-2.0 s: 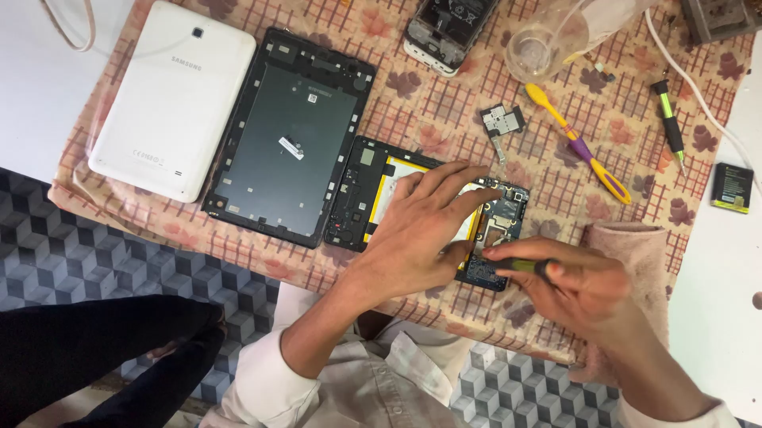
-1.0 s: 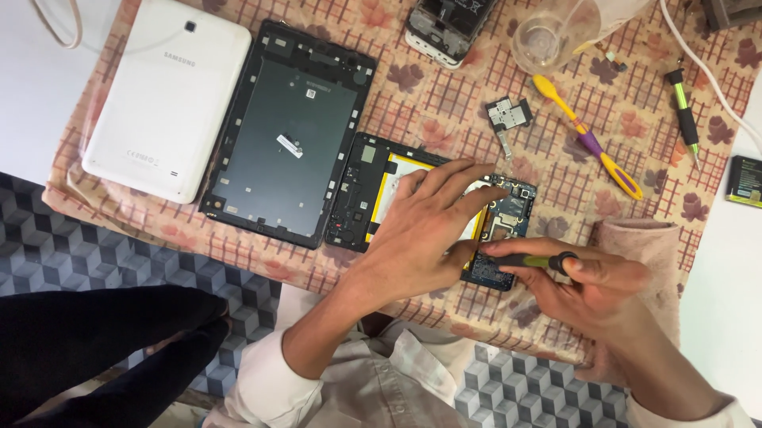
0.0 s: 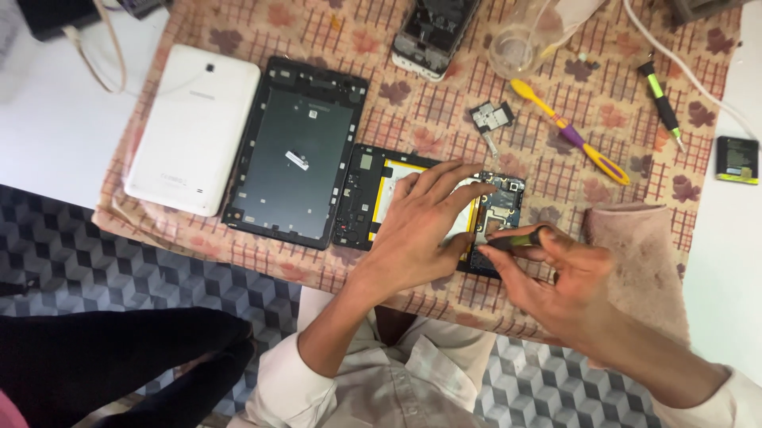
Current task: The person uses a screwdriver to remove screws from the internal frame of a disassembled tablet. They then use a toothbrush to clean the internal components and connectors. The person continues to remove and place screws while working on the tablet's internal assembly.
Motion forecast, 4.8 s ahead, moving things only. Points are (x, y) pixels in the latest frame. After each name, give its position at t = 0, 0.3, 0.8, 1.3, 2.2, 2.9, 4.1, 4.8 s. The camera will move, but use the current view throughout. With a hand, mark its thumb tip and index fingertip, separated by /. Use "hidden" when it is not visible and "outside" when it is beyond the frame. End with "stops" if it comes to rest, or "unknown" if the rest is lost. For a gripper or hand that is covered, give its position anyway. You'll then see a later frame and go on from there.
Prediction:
black and green precision screwdriver: (512, 241) (496, 259) (495, 248) (491, 249) (522, 224) (514, 237) (617, 222) (570, 273)
left hand: (464, 242)/(489, 188) (466, 247)/(495, 192) (463, 241)/(487, 188) (458, 243)/(484, 190) (459, 239)/(477, 194) (459, 240)/(482, 198) (461, 246)/(481, 201) (465, 265)/(468, 204)
right hand: (497, 256)/(505, 236) (491, 272)/(516, 250) (489, 267)/(510, 235) (500, 262)/(505, 249) (536, 213)/(503, 216) (535, 244)/(496, 239) (589, 234)/(681, 216) (547, 276)/(628, 277)

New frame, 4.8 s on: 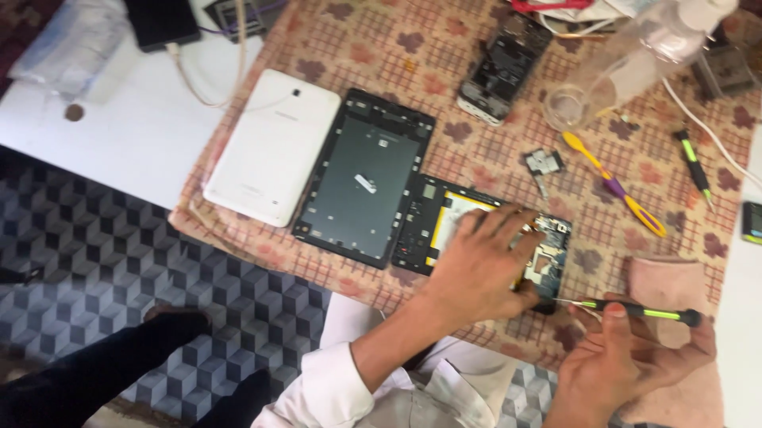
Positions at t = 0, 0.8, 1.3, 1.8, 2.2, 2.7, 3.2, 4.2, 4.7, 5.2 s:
black and green precision screwdriver: (631, 309) (630, 309) (608, 300) (599, 282) (581, 277) (581, 285) (581, 280) (652, 313) (525, 261) (438, 210)
left hand: (530, 293)/(536, 235) (522, 291)/(547, 239) (514, 285)/(551, 238) (521, 282)/(553, 252) (520, 277)/(553, 239) (520, 278)/(551, 240) (519, 279)/(551, 240) (534, 288)/(544, 234) (517, 270)/(542, 254) (493, 252)/(524, 256)
right hand: (611, 309)/(687, 317) (615, 301)/(637, 303) (591, 297)/(609, 296) (579, 283)/(650, 279) (576, 284)/(606, 262) (574, 292)/(577, 284) (577, 284)/(579, 285) (623, 307)/(704, 327) (502, 259)/(526, 242) (461, 205)/(522, 221)

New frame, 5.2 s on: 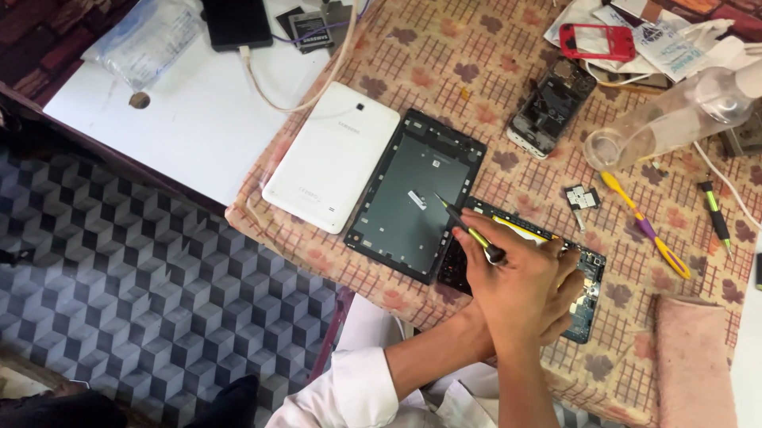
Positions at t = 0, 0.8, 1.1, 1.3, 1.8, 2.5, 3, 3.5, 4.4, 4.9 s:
black and green precision screwdriver: (469, 229) (472, 231) (477, 230) (479, 230) (482, 230) (478, 230) (541, 267) (660, 376) (638, 378) (640, 379)
left hand: (517, 275)/(547, 281) (529, 266)/(549, 279) (530, 271)/(546, 284) (527, 266)/(545, 268) (526, 276)/(548, 267) (517, 283)/(544, 269) (546, 320)/(565, 282) (555, 296)/(573, 267) (581, 307)/(589, 270) (576, 327)/(591, 270)
right hand: (494, 227)/(550, 247) (460, 237)/(492, 223) (463, 237)/(485, 224) (466, 238)/(489, 226) (465, 234)/(497, 221) (458, 233)/(496, 220) (531, 271)/(552, 259) (654, 371)/(667, 365) (629, 374)/(641, 368) (629, 374)/(638, 367)

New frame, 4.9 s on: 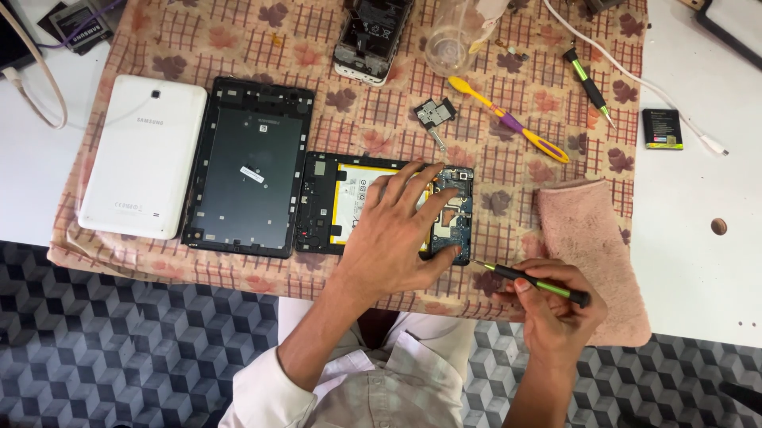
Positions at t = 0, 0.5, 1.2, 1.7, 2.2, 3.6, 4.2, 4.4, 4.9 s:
black and green precision screwdriver: (533, 281) (531, 283) (532, 284) (539, 281) (550, 276) (529, 247) stops
left hand: (453, 253)/(450, 191) (450, 258)/(451, 194) (455, 261)/(451, 194) (457, 261)/(448, 181) (457, 261)/(456, 173) (445, 250)/(457, 183) (443, 252)/(455, 186) (445, 250)/(454, 187) (444, 258)/(457, 195)
right hand: (523, 278)/(531, 268) (522, 280)/(530, 271) (521, 280)/(527, 271) (532, 282)/(540, 270) (546, 273)/(575, 256) (514, 247)/(579, 243) (516, 253)/(586, 235) (519, 253)/(586, 233) (524, 251)/(596, 239)

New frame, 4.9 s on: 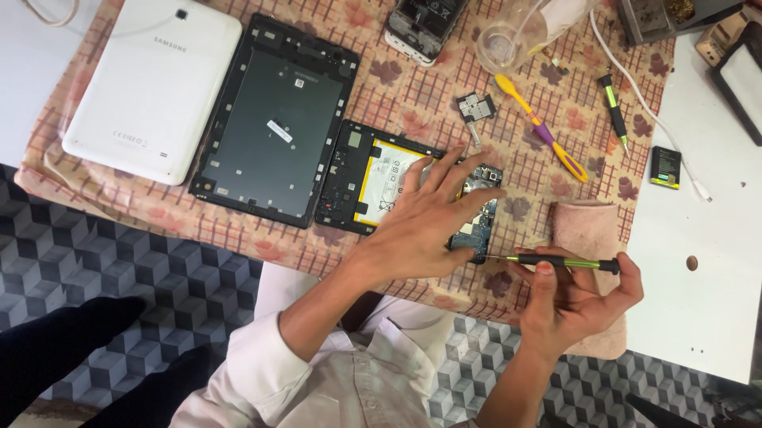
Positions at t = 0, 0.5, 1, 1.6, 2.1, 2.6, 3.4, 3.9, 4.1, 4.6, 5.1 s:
black and green precision screwdriver: (554, 260) (556, 263) (558, 267) (556, 266) (556, 271) (559, 274) (548, 274) (531, 263) (527, 255) (534, 261) (535, 260)
left hand: (470, 256)/(497, 196) (482, 270)/(477, 252) (487, 264)/(482, 252) (485, 261)/(485, 253) (483, 261)/(483, 252) (482, 250)/(493, 233) (473, 240)/(492, 228) (472, 242)/(492, 229) (469, 243)/(492, 229) (470, 239)/(494, 222) (463, 235)/(496, 208)
right hand: (546, 262)/(617, 262) (549, 263)/(612, 271) (551, 266)/(611, 274) (548, 268)/(608, 273) (527, 265)/(600, 271) (531, 272)/(607, 279) (520, 272)/(591, 272) (519, 268)/(566, 248) (505, 260)/(568, 235) (518, 266)/(565, 249) (522, 264)/(577, 247)

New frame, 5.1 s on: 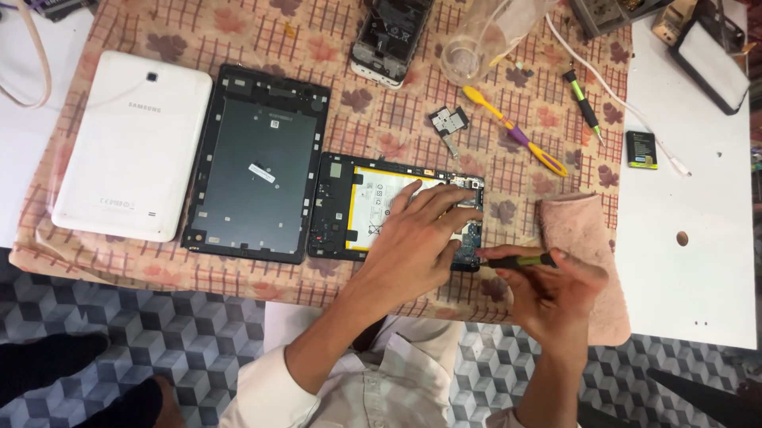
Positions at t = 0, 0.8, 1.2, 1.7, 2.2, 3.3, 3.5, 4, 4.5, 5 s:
black and green precision screwdriver: (518, 262) (523, 256) (529, 254) (521, 259) (525, 261) (506, 262) (512, 267) (508, 260) (511, 269) (570, 264)
left hand: (447, 246)/(474, 216) (446, 248)/(472, 218) (497, 268)/(421, 150) unknown
right hand: (507, 266)/(555, 245) (503, 263)/(570, 237) (507, 265)/(573, 242) (503, 270)/(558, 241) (504, 267)/(571, 247) (481, 274)/(533, 269) (487, 271)/(540, 266) (497, 275)/(497, 256) (491, 268)/(543, 274) (544, 265)/(618, 265)

